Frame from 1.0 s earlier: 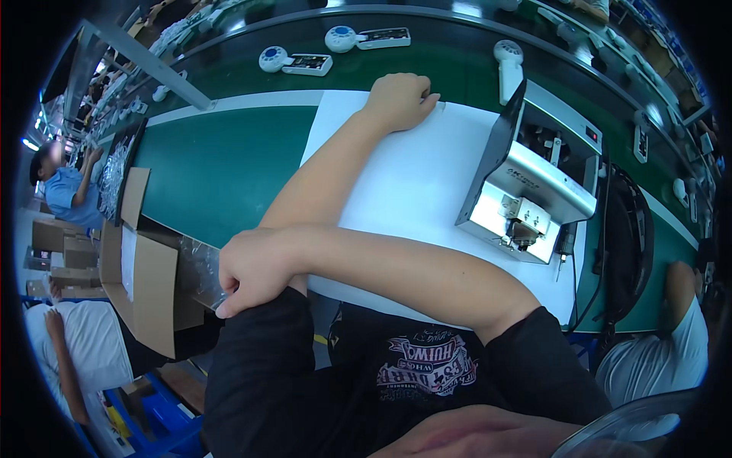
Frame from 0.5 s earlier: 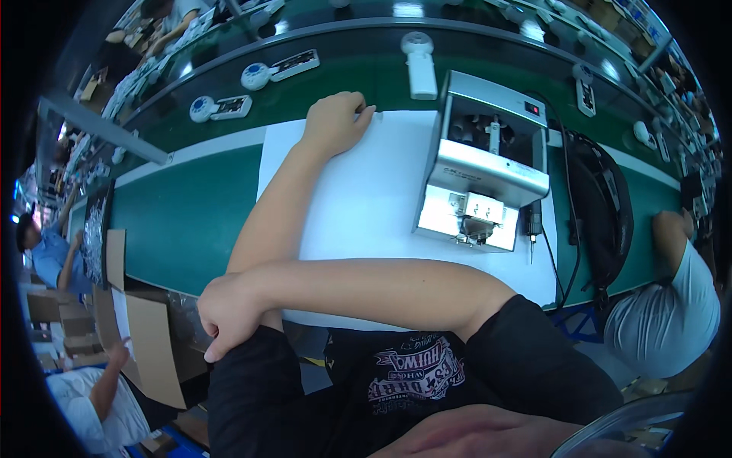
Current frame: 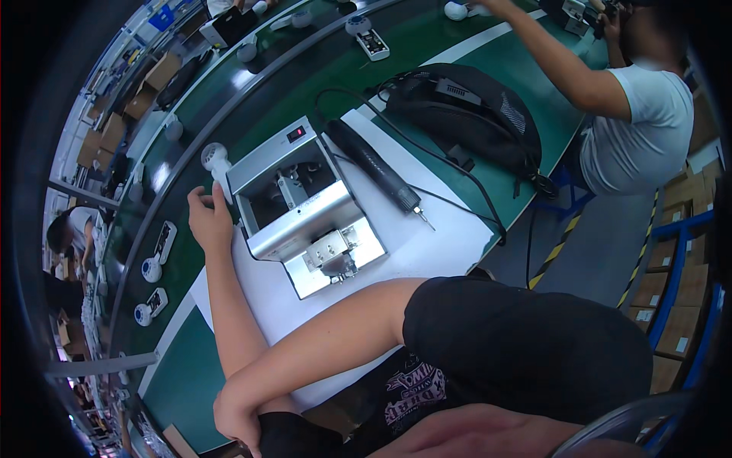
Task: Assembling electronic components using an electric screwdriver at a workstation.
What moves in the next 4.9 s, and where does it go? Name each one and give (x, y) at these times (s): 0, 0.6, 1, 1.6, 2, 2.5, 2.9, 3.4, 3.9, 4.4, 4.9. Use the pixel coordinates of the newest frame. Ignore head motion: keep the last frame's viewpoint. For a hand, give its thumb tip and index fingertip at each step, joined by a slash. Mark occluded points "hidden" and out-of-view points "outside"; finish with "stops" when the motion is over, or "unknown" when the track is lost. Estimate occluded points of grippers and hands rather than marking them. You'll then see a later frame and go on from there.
white handheld fan with blue hub and exposed circuit board: (220, 171) (169, 198) (164, 214) (200, 300) (239, 343) (272, 326) (280, 325) (287, 320) (288, 319) (284, 327) (289, 321)
black corded electric screwdriver: (373, 167) (373, 167) (373, 167) (373, 167) (398, 171) (340, 229) (276, 274) (258, 302) (243, 306) (267, 279) (247, 325)
left hand: (219, 185)/(204, 188) (175, 200)/(189, 179) (167, 204)/(192, 178) (180, 248)/(193, 229) (222, 267)/(194, 258) (286, 294)/(258, 267) (292, 303)/(268, 278) (293, 298)/(274, 277) (294, 294)/(274, 274) (293, 302)/(275, 282) (295, 294)/(276, 275)
right hand: (261, 454)/(248, 434) (263, 457)/(260, 432) (266, 456)/(265, 429) (369, 187)/(389, 178) (360, 146)/(373, 130) (393, 105)/(303, 187) (405, 294)/(242, 205) (346, 303)/(224, 248) (331, 307)/(215, 265) (381, 280)/(231, 224) (333, 327)/(218, 286)

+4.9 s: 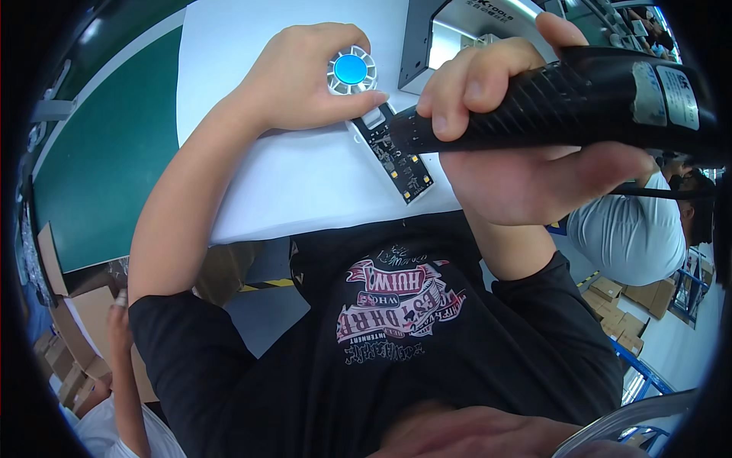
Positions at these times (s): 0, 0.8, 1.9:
white handheld fan with blue hub and exposed circuit board: (379, 126) (360, 114) (356, 106)
black corded electric screwdriver: (555, 103) (632, 111) (624, 103)
left hand: (375, 98)/(358, 59) (353, 84)/(334, 49) (346, 78)/(328, 42)
right hand: (645, 224)/(552, 4) (677, 231)/(661, 52) (657, 193)/(680, 114)

